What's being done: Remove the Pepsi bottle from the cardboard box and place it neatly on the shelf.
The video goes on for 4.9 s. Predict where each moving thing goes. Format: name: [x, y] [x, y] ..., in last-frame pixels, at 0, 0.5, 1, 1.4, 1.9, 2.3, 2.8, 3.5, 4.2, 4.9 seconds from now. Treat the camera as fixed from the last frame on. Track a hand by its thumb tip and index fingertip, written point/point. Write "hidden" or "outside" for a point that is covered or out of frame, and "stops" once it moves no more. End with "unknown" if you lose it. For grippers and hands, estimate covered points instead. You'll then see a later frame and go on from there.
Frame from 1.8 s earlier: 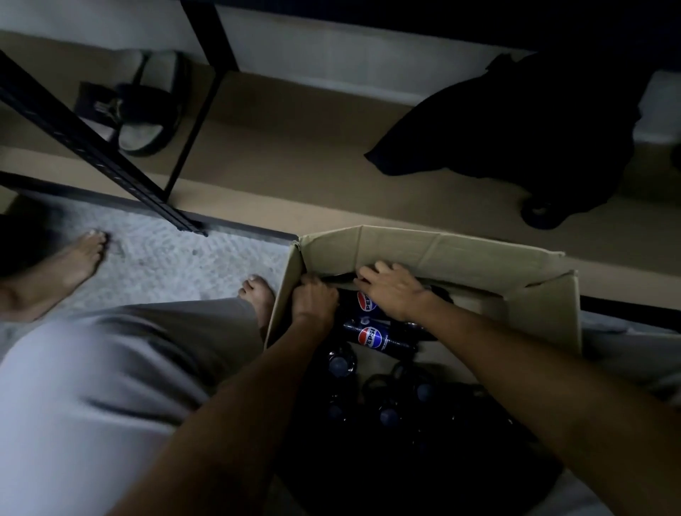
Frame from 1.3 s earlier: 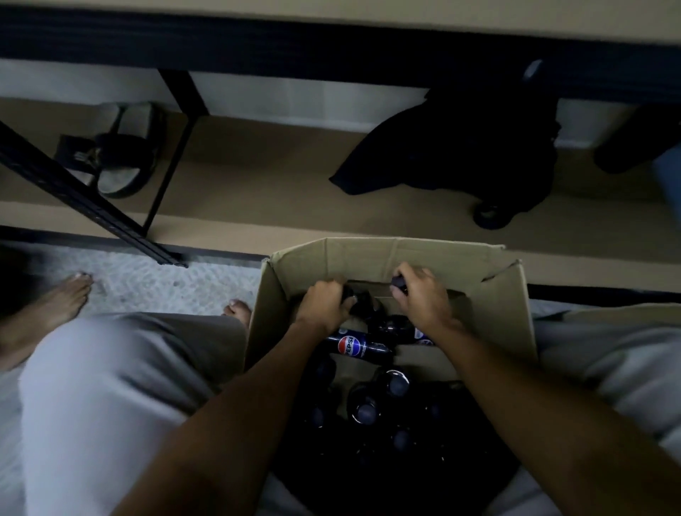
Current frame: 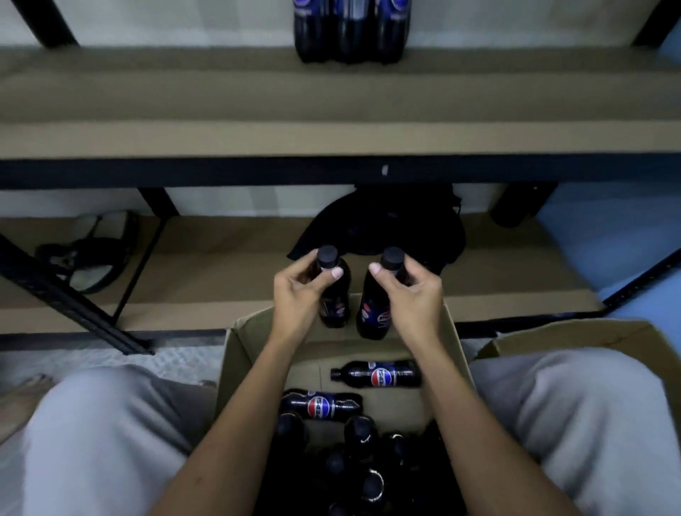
Pepsi bottle: [333, 289] [289, 111] [258, 0] outside outside outside outside outside stops
Pepsi bottle: [379, 298] [369, 115] [333, 4] [339, 8] outside outside outside outside stops
Pepsi bottle: hidden hidden hidden hidden hidden hidden hidden hidden [357, 449] [357, 429]
left hand: [341, 270]/[324, 249] outside outside [288, 36]/outside [273, 25]/outside [275, 18]/outside [280, 45]/[276, 33] [277, 99]/[281, 96] [293, 299]/[297, 269] [295, 416]/[297, 400]
right hand: [373, 265]/[379, 257] outside outside [316, 59]/[337, 5] [313, 47]/[330, 31] [311, 35]/[343, 12] [314, 35]/[347, 16] [344, 88]/[334, 86] [341, 269]/[337, 243] [350, 427]/[348, 397]

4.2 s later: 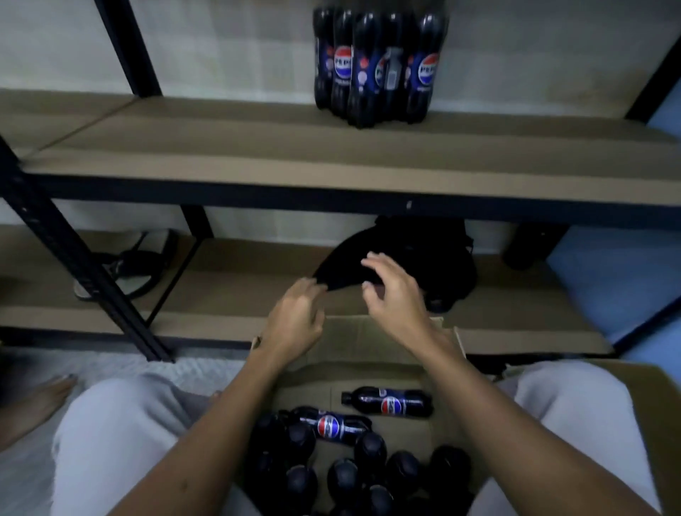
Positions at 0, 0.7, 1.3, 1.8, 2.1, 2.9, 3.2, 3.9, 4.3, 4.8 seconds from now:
Pepsi bottle: [298, 444] [303, 438] [320, 415] [333, 365] [350, 307] [389, 85] [390, 96] [389, 93] [414, 85] [409, 71]
Pepsi bottle: [370, 452] [369, 440] [363, 419] [369, 369] [387, 324] [458, 77] [453, 80] [460, 70] [478, 68] [471, 57]
left hand: [320, 308]/[325, 283] [309, 425]/[312, 411] [332, 416]/[327, 403] [343, 357]/[336, 350] [363, 283]/[357, 266] outside outside [406, 115]/[379, 79] [424, 111]/[403, 88] [419, 97]/[393, 70]
right hand: [366, 283]/[364, 261] [361, 442]/[360, 414] [359, 418]/[356, 398] [365, 359]/[365, 343] [382, 305]/[379, 284] outside outside [433, 110]/[457, 74] [454, 103]/[470, 84] [449, 106]/[469, 89]

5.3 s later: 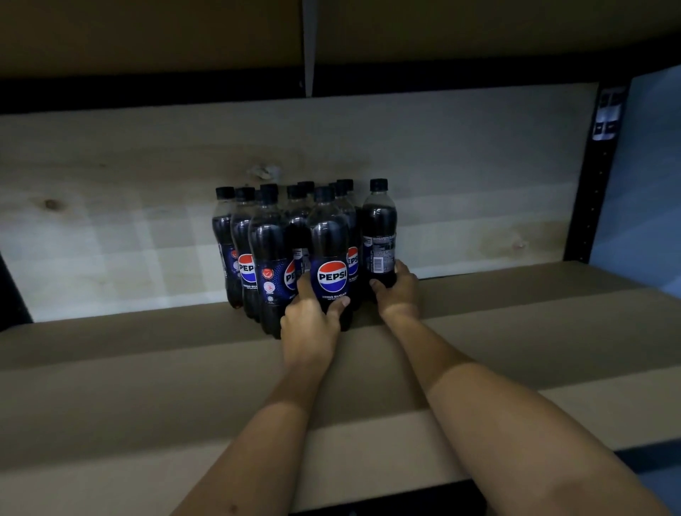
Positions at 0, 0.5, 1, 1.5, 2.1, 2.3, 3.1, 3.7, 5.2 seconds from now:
Pepsi bottle: outside outside outside outside outside outside outside outside [204, 357]
Pepsi bottle: outside outside outside outside outside outside outside outside [272, 343]
left hand: [346, 296]/[306, 272] [345, 299]/[304, 278] [322, 341]/[319, 340] [319, 474]/[312, 460] outside outside outside outside [116, 293]/[144, 272]
right hand: [369, 283]/[383, 268] [386, 290]/[390, 279] [391, 324]/[380, 327] [378, 458]/[372, 437] outside outside outside outside [225, 280]/[253, 241]

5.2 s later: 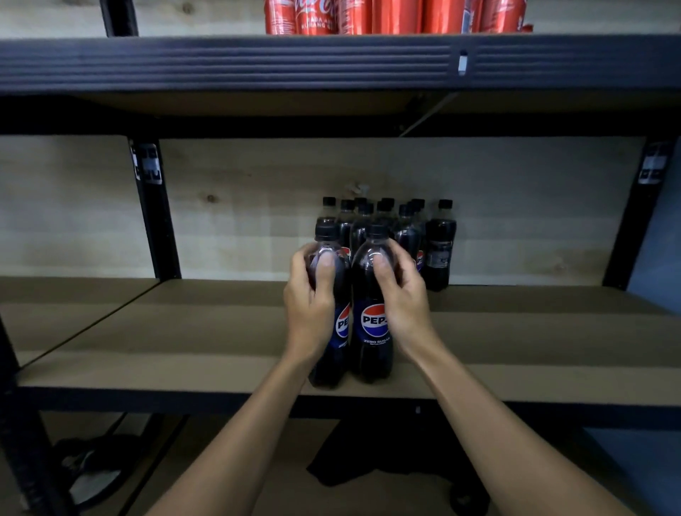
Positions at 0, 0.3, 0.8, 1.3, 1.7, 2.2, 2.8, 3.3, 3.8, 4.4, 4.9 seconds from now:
Pepsi bottle: [329, 306] [327, 302] [403, 288] [437, 266] stops
Pepsi bottle: [373, 303] [375, 302] [447, 290] [470, 267] [455, 256] stops
left hand: [328, 255]/[329, 248] [335, 323]/[322, 291] [408, 335]/[388, 297] [452, 302]/[419, 293] [440, 295]/[427, 293] [434, 296]/[428, 300] [429, 343]/[430, 338] [407, 438]/[409, 388] outside outside outside
right hand: [373, 256]/[380, 238] [366, 328]/[378, 295] [432, 339]/[445, 296] [456, 313]/[463, 299] [449, 299]/[455, 288] [450, 296]/[458, 290] [463, 338]/[462, 336] [450, 426]/[448, 392] outside outside outside

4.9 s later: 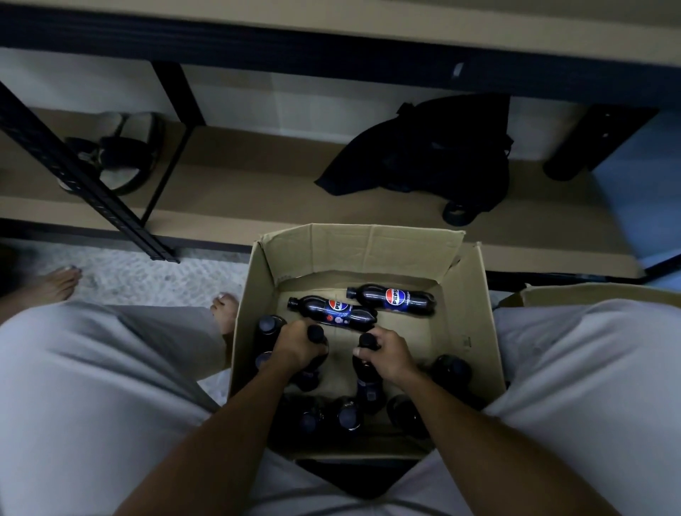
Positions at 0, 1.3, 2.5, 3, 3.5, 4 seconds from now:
Pepsi bottle: [311, 357] [260, 21] outside outside outside outside
Pepsi bottle: [368, 372] outside outside outside outside outside
left hand: [327, 347]/[316, 333] outside outside outside outside outside
right hand: [353, 352]/[360, 344] outside outside outside outside outside

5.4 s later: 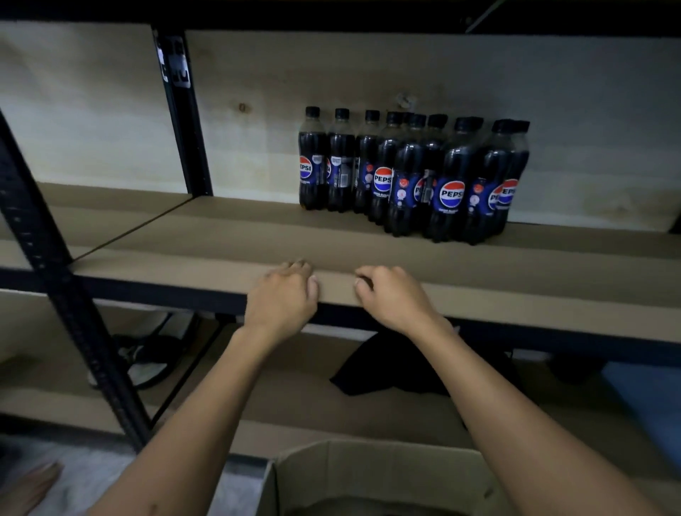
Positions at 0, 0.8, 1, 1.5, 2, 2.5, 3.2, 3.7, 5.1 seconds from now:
Pepsi bottle: hidden outside outside outside outside [327, 501] [349, 258] [342, 234] [339, 210]
Pepsi bottle: hidden outside outside outside outside outside [416, 263] [398, 232] [396, 211]
left hand: [314, 277]/[308, 277] outside outside outside outside [332, 456]/[332, 432] [348, 147]/[350, 119] [347, 127]/[357, 126] [354, 246]/[337, 219]
right hand: [360, 279]/[358, 280] outside outside outside outside [382, 464]/[384, 449] [425, 152]/[420, 145] [399, 125]/[389, 128] [386, 228]/[390, 208]

